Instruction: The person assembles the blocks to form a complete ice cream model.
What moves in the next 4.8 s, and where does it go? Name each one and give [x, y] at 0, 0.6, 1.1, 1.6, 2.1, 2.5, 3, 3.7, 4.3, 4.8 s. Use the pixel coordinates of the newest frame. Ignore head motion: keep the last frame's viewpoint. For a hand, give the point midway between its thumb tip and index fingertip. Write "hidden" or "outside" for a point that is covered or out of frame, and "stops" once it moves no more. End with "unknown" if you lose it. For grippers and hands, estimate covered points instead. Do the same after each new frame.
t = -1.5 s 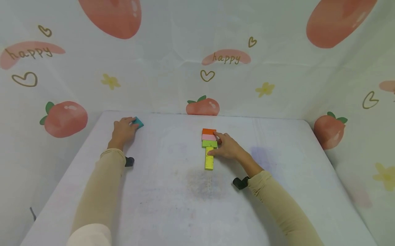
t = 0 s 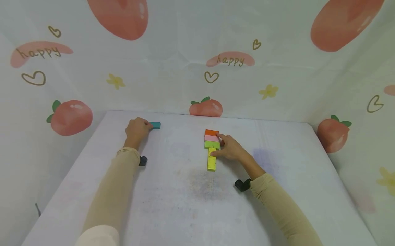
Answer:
teal rectangular block: [154, 126] [166, 126] [175, 126] [187, 127] [194, 127] [197, 127] [201, 127] [209, 127] [213, 127] [213, 128]
left hand: [148, 126] [158, 126] [166, 125] [179, 126] [186, 126] [189, 126] [194, 126] [202, 126] [205, 126] [206, 126]

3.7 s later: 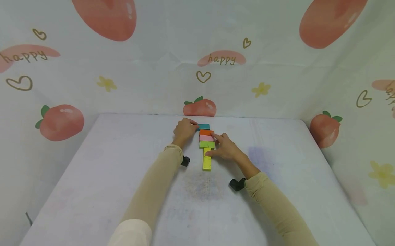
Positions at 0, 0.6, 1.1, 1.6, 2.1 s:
right hand: [206, 144] [207, 143] [207, 140] [208, 138] [214, 140]

